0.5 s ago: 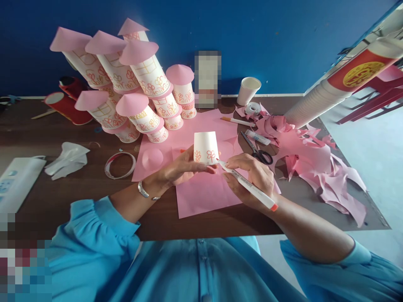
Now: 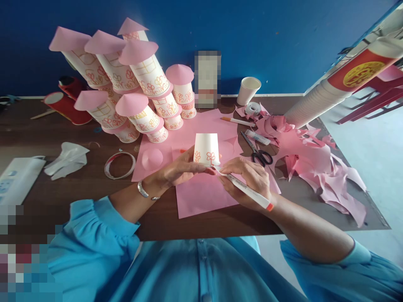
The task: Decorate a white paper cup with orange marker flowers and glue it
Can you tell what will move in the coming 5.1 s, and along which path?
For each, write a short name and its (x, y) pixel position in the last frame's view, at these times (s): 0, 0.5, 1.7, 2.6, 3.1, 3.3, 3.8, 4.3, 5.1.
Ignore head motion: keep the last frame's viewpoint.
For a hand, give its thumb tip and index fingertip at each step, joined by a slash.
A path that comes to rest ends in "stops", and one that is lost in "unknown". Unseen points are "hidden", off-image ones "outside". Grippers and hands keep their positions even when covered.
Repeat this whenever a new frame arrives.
white marker with red end: (244, 189) (245, 185) (244, 190) (252, 181) (246, 185) (250, 186) (244, 177) (242, 177) (244, 185)
left hand: (207, 170)/(216, 155) (205, 171)/(214, 154) (210, 174)/(219, 151) (205, 165)/(213, 150) (210, 173)/(216, 161) (207, 170)/(214, 155) (202, 165)/(210, 155) (199, 160)/(211, 152) (199, 161)/(209, 147)
right hand: (220, 174)/(222, 175) (223, 170)/(224, 174) (222, 172)/(221, 176) (230, 166)/(232, 165) (222, 172)/(224, 169) (225, 171)/(230, 170) (226, 173)/(230, 159) (226, 172)/(227, 164) (227, 174)/(224, 173)

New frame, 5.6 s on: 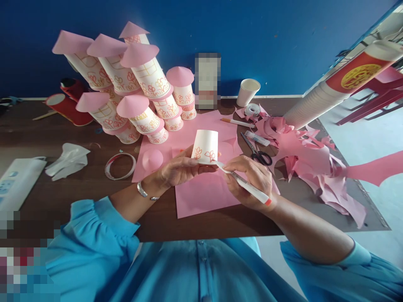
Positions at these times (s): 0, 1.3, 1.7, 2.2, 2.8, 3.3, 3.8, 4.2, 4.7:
white marker with red end: (244, 184) (245, 186) (245, 187) (248, 178) (242, 178) (239, 178) (242, 188) (242, 175) (239, 165)
right hand: (227, 172)/(224, 173) (226, 173)/(224, 176) (228, 174)/(226, 178) (229, 171)/(230, 163) (224, 174)/(226, 162) (224, 174)/(223, 165) (225, 178)/(222, 177) (229, 172)/(225, 161) (226, 169)/(227, 150)

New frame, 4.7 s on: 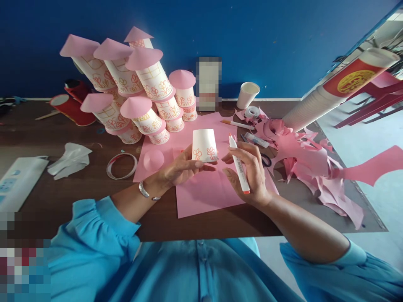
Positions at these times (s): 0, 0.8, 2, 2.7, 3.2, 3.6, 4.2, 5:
white paper cup with drawn flowers: (204, 146) (202, 147) (215, 159) (208, 168) stops
white marker with red end: (239, 165) (236, 166) (232, 151) (244, 146) (243, 150) (234, 148) (227, 157) (217, 135)
red marker cap: (184, 152) (184, 152) (184, 152) (184, 152) (183, 152) (188, 143) (200, 153) (205, 134)
left hand: (203, 164)/(209, 144) (210, 166)/(208, 148) (217, 174)/(214, 147) (194, 146)/(196, 139) (184, 152)/(187, 148) (189, 146)/(190, 143) (202, 156)/(202, 153) (195, 150)/(199, 138)
right hand: (226, 169)/(227, 150) (226, 170)/(223, 152) (229, 148)/(224, 137) (234, 142)/(233, 132) (235, 144)/(229, 141) (229, 151)/(225, 146) (219, 156)/(215, 153) (230, 138)/(227, 140)

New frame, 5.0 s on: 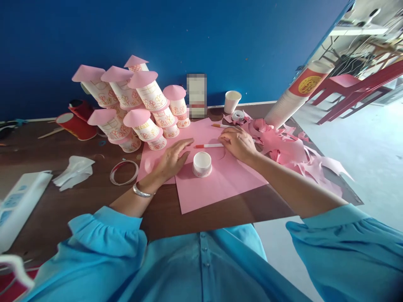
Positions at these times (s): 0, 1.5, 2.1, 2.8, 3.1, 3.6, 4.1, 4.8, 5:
white paper cup with drawn flowers: (202, 164) (202, 164) (199, 161) (190, 145) (190, 145) (189, 147) (191, 149) stops
white marker with orange end: (223, 126) (217, 135) (220, 129) (212, 160) (211, 162) (225, 171) (225, 174) stops
left hand: (191, 151)/(194, 140) (185, 151)/(192, 149) (200, 169)/(202, 150) (191, 158)/(199, 141) (189, 159)/(199, 141) (192, 161)/(200, 148) (195, 165)/(202, 151) (198, 167)/(203, 145) (198, 167)/(203, 144)
right hand: (221, 138)/(219, 140) (215, 142)/(211, 136) (218, 128)/(216, 128) (207, 160)/(198, 156) (210, 160)/(197, 163) (213, 171)/(207, 164) (211, 168)/(209, 168) stops

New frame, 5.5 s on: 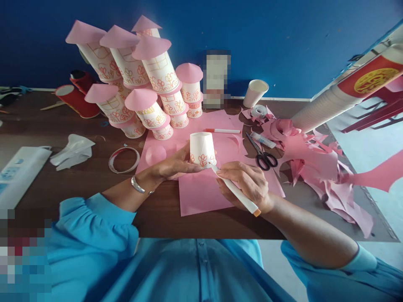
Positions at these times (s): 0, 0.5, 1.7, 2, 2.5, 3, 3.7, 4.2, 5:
white marker with orange end: (236, 191) (235, 190) (238, 188) (245, 188) (239, 188) (242, 188) (245, 187) (241, 187) (236, 187)
left hand: (206, 171)/(216, 145) (205, 172)/(215, 150) (207, 173)/(215, 146) (205, 171)/(214, 147) (203, 172)/(213, 153) (201, 173)/(211, 152) (200, 168)/(207, 152) (200, 165)/(208, 147) (204, 167)/(213, 144)
right hand: (218, 178)/(218, 176) (219, 176)/(217, 178) (220, 176)/(220, 181) (225, 173)/(225, 177) (221, 175)/(221, 179) (223, 174)/(223, 176) (226, 174)/(224, 174) (223, 176)/(222, 174) (219, 177)/(216, 172)

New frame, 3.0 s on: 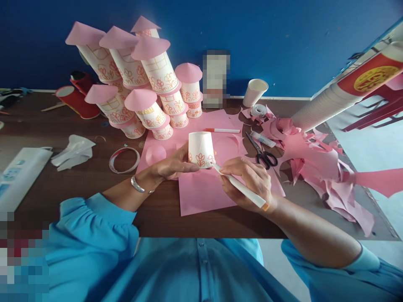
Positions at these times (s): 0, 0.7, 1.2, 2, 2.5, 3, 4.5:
left hand: (201, 172)/(211, 152) (200, 167)/(207, 152) (199, 165)/(208, 147) (204, 166)/(212, 143) (203, 169)/(211, 140) (202, 167)/(209, 141) (203, 169)/(210, 143)

